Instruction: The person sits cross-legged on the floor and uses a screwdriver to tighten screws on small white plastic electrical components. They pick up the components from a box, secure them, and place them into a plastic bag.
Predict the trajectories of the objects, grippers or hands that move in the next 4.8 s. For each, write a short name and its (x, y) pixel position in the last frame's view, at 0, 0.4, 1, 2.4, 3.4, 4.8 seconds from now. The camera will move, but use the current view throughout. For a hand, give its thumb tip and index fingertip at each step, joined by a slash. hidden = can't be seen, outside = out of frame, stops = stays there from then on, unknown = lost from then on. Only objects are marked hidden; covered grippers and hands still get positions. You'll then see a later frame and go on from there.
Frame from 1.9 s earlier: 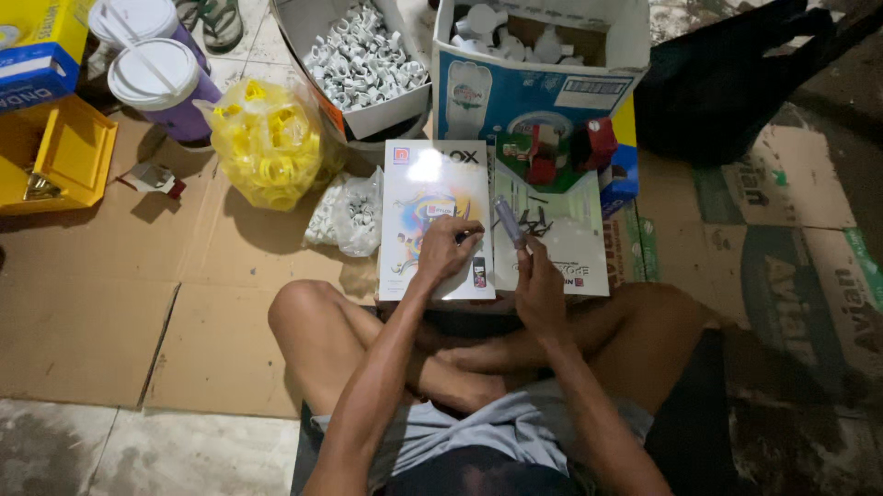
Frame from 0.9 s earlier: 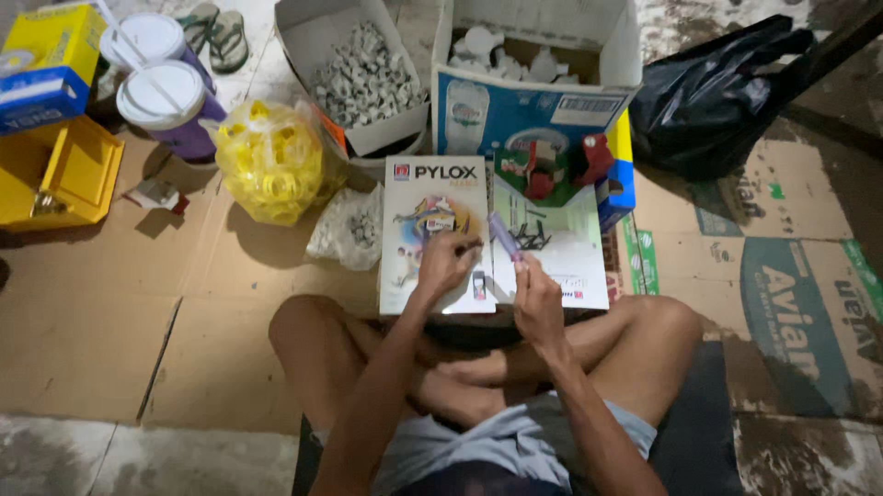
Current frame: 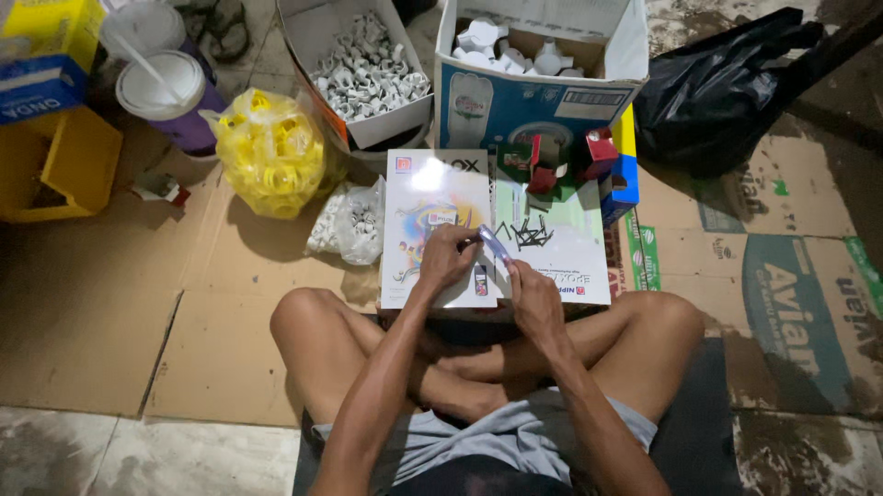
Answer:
blue and red screwdriver: (501, 252) (512, 244) (531, 239) (532, 244) (533, 240) (568, 231)
left hand: (478, 247)/(482, 240) (482, 245)/(484, 238) (483, 243)/(480, 238) (472, 228)/(469, 226) (388, 125)/(385, 120) (365, 239)/(367, 245)
right hand: (510, 264)/(508, 265) (523, 258)/(514, 258) (543, 253)/(546, 250) (539, 257)/(546, 248) (539, 257)/(548, 247) (565, 256)/(573, 239)

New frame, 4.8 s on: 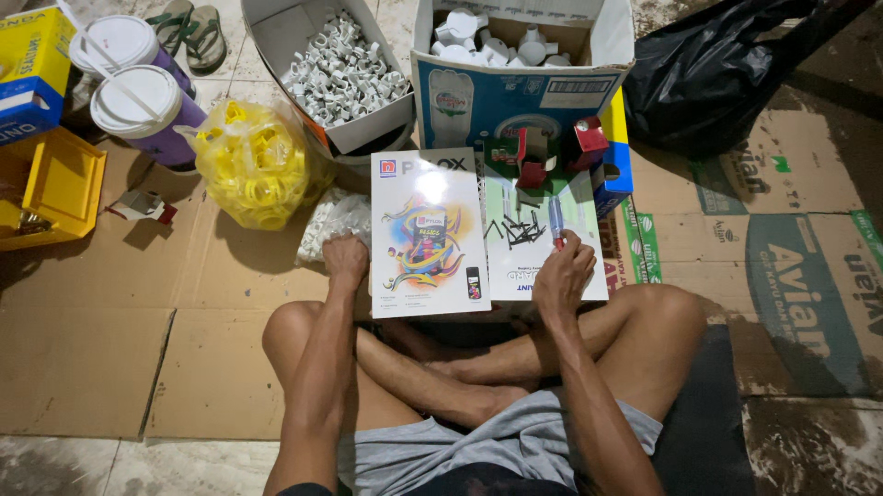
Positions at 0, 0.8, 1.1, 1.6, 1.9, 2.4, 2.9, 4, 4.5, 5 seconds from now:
blue and red screwdriver: (557, 229) (535, 233) (538, 238) (541, 245) stops
small white cable clip: hidden hidden hidden hidden hidden hidden (458, 253) (475, 252) stops
left hand: (354, 245)/(357, 251) (354, 237)/(353, 234) (384, 250)/(387, 248) (431, 247)/(431, 242) (455, 287)/(449, 280) (448, 272)/(441, 268) (461, 254)/(456, 253) (470, 253)/(476, 243) stops
right hand: (557, 254)/(564, 236) (539, 256)/(543, 236) (533, 257)/(539, 234) (531, 256)/(533, 231) (500, 239)/(486, 227) (499, 239)/(497, 240) (503, 245)/(504, 245) (492, 248)/(498, 246) stops

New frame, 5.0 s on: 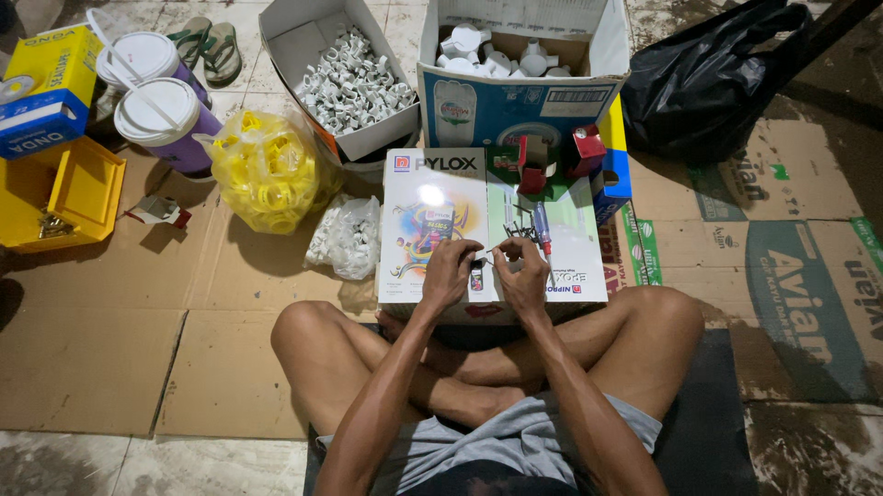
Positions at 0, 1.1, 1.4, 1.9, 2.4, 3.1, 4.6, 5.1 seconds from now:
blue and red screwdriver: (545, 236) (545, 236) (545, 236) (545, 236) (545, 236) (545, 236) (487, 264) (490, 256)
right hand: (497, 248)/(503, 246) (485, 247)/(487, 245) (481, 251)/(482, 249) (481, 250)/(481, 247) (480, 253)/(477, 248) (479, 256)/(478, 252) (503, 282)/(505, 280) (509, 281)/(504, 282)

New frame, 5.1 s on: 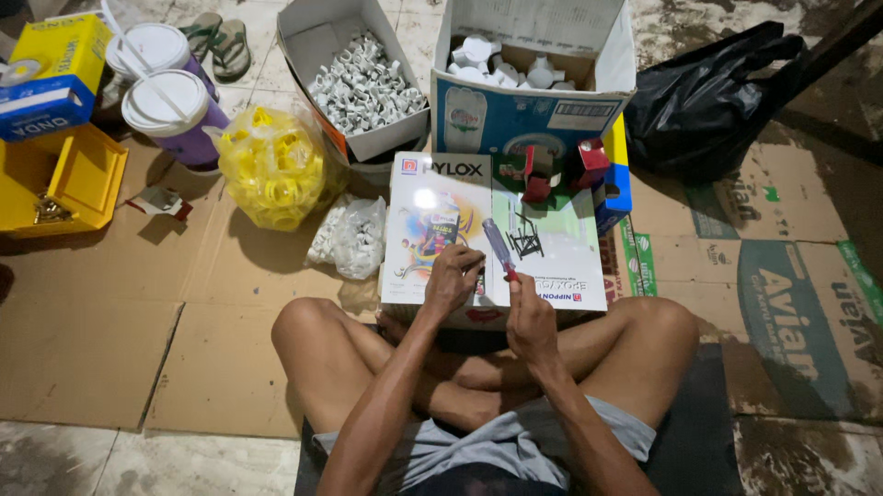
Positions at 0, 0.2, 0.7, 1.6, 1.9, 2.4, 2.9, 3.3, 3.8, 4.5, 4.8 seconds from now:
blue and red screwdriver: (504, 258) (499, 267) (497, 271) (515, 254) (559, 235) (549, 240) (551, 244) (549, 231) stops
left hand: (481, 266)/(484, 261) (480, 266)/(484, 262) (479, 266)/(482, 263) (481, 265)/(484, 258) (484, 262)/(483, 254) (453, 235)/(450, 228) (367, 122)/(362, 116) (360, 248)/(365, 241) (366, 253)/(364, 256) (358, 252)/(356, 253) (358, 254)/(356, 256)
right hand: (514, 286)/(509, 287) (512, 285)/(506, 289) (510, 288)/(505, 296) (531, 275)/(522, 286) (564, 254)/(565, 256) (548, 262)/(559, 256) (549, 263)/(560, 256) (545, 260)/(542, 242) (527, 258)/(526, 253) stops

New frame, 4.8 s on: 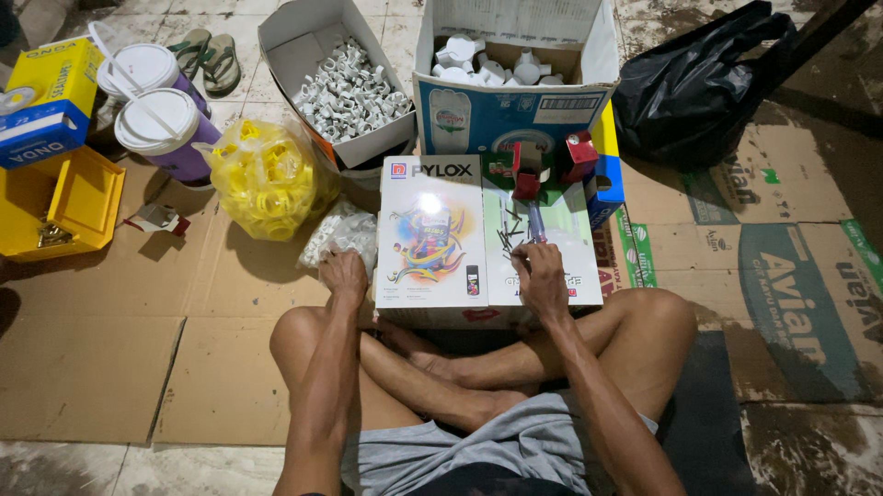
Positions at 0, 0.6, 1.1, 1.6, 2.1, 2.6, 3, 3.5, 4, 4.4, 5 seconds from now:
small white cable clip: hidden hidden hidden hidden (349, 261) (346, 258) (450, 249) (478, 263) (480, 259) (478, 259) hidden
left hand: (351, 261)/(349, 263) (344, 263)/(342, 270) (351, 263)/(341, 261) (361, 272)/(347, 259) (359, 267)/(350, 259) (353, 255)/(344, 248) (458, 251)/(446, 243) (485, 266)/(477, 255) (482, 266)/(479, 258) (479, 267)/(478, 261) (473, 270)/(474, 259)
right hand: (515, 257)/(515, 254) (516, 258)/(516, 253) (515, 258)/(519, 254) (516, 257)/(519, 253) (515, 258)/(518, 252) (516, 257)/(518, 250) (519, 257)/(517, 241) (516, 258)/(516, 245) (488, 254)/(487, 248) (483, 257)/(482, 250) (478, 263)/(474, 258)

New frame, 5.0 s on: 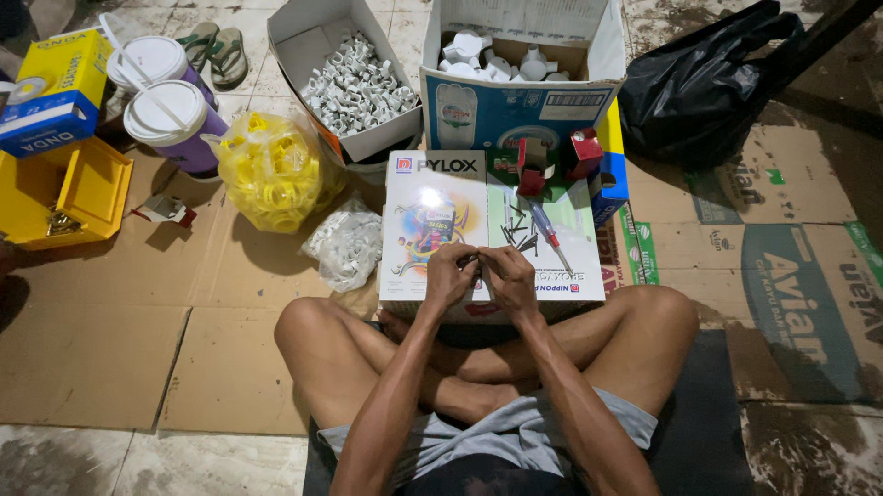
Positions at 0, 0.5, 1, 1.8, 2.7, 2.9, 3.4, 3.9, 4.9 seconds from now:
blue and red screwdriver: (549, 236) (550, 238) (500, 275) (504, 268) (504, 271) (496, 278) (545, 258) stops
left hand: (478, 264)/(480, 253) (482, 262)/(483, 254) (478, 264)/(480, 256) (476, 263)/(482, 255) (478, 263)/(481, 255) (478, 263)/(480, 254) (483, 260)/(483, 245) (475, 250)/(474, 246) (356, 227)/(371, 248)
right hand: (483, 257)/(480, 252) (559, 262)/(566, 252) (517, 302)/(516, 301) (521, 299)/(513, 305) (520, 304)/(509, 308) (513, 304)/(505, 311) (554, 280)/(562, 284) (550, 291)/(566, 279) (498, 345)/(498, 343)

